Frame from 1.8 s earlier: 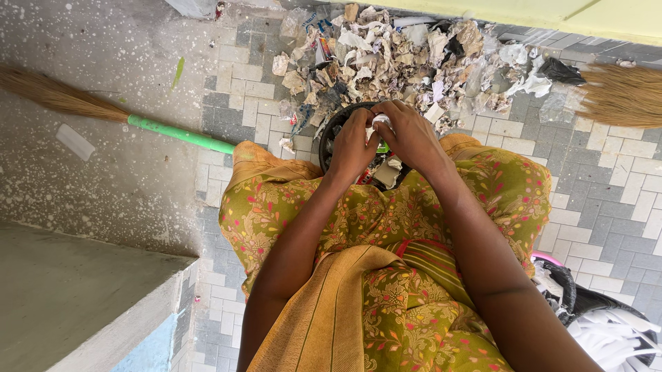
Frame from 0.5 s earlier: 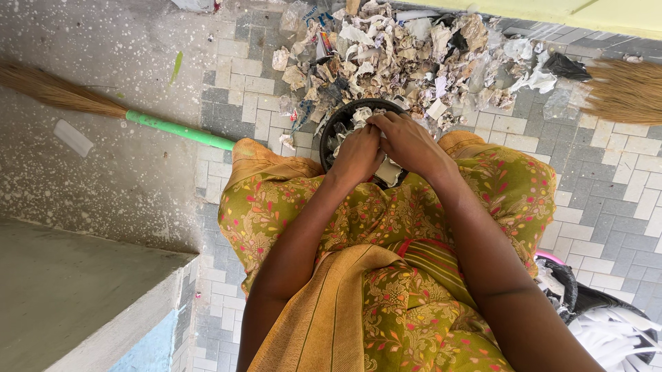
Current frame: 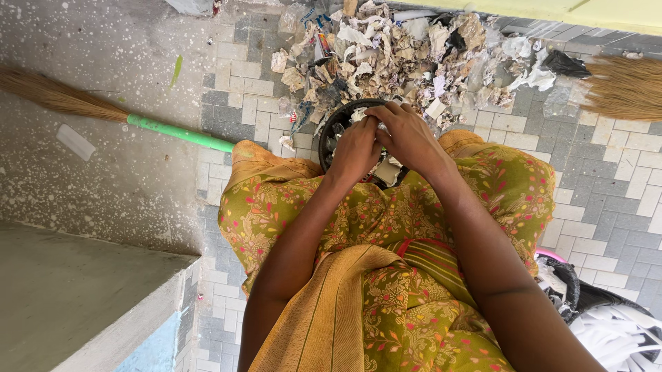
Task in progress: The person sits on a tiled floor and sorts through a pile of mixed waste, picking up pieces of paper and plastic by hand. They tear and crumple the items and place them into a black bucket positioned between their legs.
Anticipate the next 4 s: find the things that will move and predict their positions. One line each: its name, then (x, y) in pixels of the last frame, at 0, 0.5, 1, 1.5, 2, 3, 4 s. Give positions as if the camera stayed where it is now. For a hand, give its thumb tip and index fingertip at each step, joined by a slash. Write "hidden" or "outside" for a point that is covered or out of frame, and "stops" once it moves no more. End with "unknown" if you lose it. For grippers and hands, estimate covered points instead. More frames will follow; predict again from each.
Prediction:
left hand: (375, 142)/(375, 119) (375, 145)/(374, 123) (378, 151)/(373, 134) (374, 148)/(373, 134) (375, 150)/(374, 137) (375, 153)/(374, 139) (377, 159)/(372, 149)
right hand: (379, 134)/(369, 111) (379, 136)/(369, 112) (382, 144)/(368, 122) (380, 141)/(367, 119) (380, 144)/(367, 120) (379, 145)/(367, 121) (379, 151)/(365, 129)

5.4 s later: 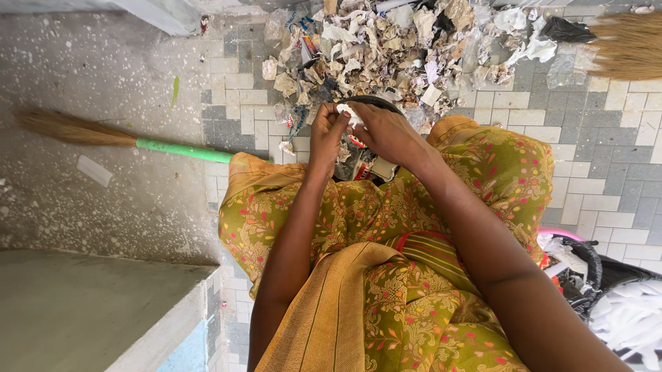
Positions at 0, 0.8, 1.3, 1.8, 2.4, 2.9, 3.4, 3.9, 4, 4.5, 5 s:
small crumpled white paper scrap: (350, 115) (363, 102) (361, 98) (355, 106) (351, 113) (350, 116) (351, 120) (352, 124) (351, 125) (357, 129) (357, 129)
left hand: (346, 114)/(346, 112) (347, 112)/(351, 115) (337, 109)/(341, 114) (338, 109)/(341, 116) (343, 113)/(347, 116) (343, 119)/(349, 108) (348, 122)/(354, 116) (351, 129)/(352, 118) (353, 130)/(353, 119) (355, 140)/(353, 117) (358, 138)/(354, 116)
right hand: (355, 128)/(351, 99) (371, 111)/(364, 88) (366, 107)/(359, 83) (363, 123)/(352, 89) (371, 126)/(350, 97) (371, 128)/(349, 100) (371, 128)/(351, 103) (373, 130)/(353, 104) (373, 131)/(354, 106) (377, 137)/(358, 110) (378, 137)/(358, 110)

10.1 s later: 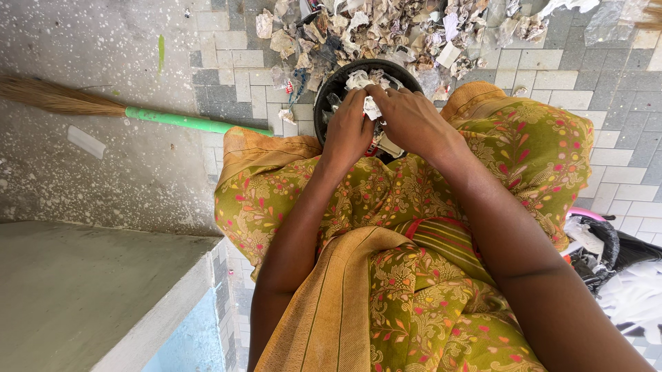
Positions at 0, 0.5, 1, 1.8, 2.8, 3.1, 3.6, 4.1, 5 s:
small crumpled white paper scrap: (371, 107) (373, 110) (374, 113) (374, 115) (375, 118) (375, 118) (377, 119) (378, 120) (367, 79)
left hand: (366, 117)/(365, 93) (366, 120)/(366, 98) (367, 122)/(367, 102) (366, 122)/(367, 104) (365, 123)/(366, 104) (366, 125)/(366, 108) (368, 127)/(369, 108) (367, 126)/(368, 107) (364, 85)/(361, 73)
right hand: (394, 121)/(373, 90) (395, 121)/(375, 95) (392, 124)/(378, 98) (388, 123)/(377, 98) (387, 126)/(377, 99) (385, 125)/(377, 101) (389, 123)/(378, 98) (389, 125)/(376, 100) (374, 102)/(369, 58)

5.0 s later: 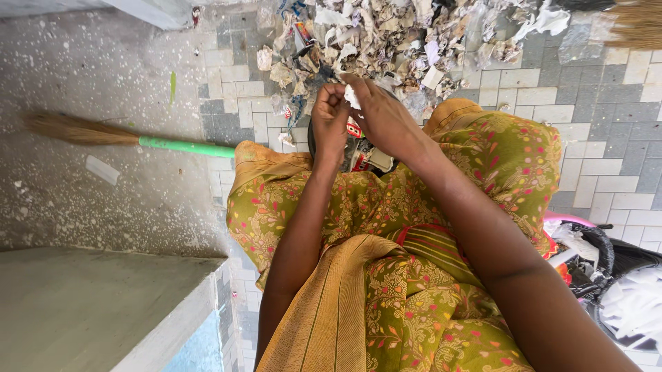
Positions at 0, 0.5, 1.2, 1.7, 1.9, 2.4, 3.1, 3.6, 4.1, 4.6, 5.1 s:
small crumpled white paper scrap: (352, 97) (388, 67) (378, 121) (378, 121) (378, 121) (378, 121) (378, 121) (378, 121) (378, 121) hidden hidden
white paper slip with blue print: hidden hidden hidden hidden hidden hidden hidden outside outside (331, 25) (305, 53)
crumpled off-white tissue: hidden hidden hidden hidden (470, 0) (470, 0) outside outside outside outside outside
left hand: (349, 103)/(345, 92) (319, 90)/(326, 83) (281, 75)/(303, 60) (300, 50)/(322, 40) (292, 50)/(318, 44) (312, 49)/(332, 53) (347, 82)/(353, 86) (348, 85)/(353, 87) (335, 59)/(315, 50) (308, 42)/(286, 32) (279, 59)/(265, 54)
right hand: (355, 114)/(348, 76) (388, 78)/(397, 71) (385, 107)/(384, 74) (490, 49)/(494, 16) outside (414, 33)/(418, 14) outside outside outside outside (407, 13)/outside

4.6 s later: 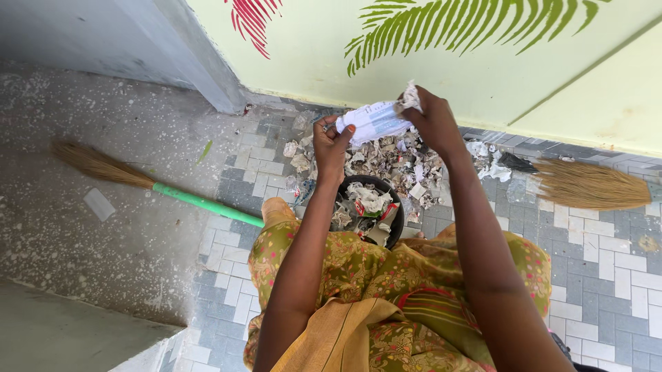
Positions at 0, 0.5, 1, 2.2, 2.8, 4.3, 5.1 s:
white paper slip with blue print: (372, 122) (346, 135) (347, 151) (357, 161) (334, 146) (344, 157) (351, 157)
crumpled off-white tissue: (411, 98) (435, 117) (442, 146) hidden (391, 165) (394, 147) (414, 137)
left hand: (351, 129)/(335, 119) (326, 134)/(316, 128) (350, 162)/(326, 126) (318, 131)/(303, 120) (314, 128)/(315, 126) (351, 141)/(346, 134) (356, 147)/(359, 127)
right hand: (403, 110)/(405, 104) (429, 127)/(424, 114) (456, 128)/(436, 143) (369, 169)/(372, 170) (372, 170)/(374, 177) (392, 145)/(384, 148) (416, 134)/(400, 132)

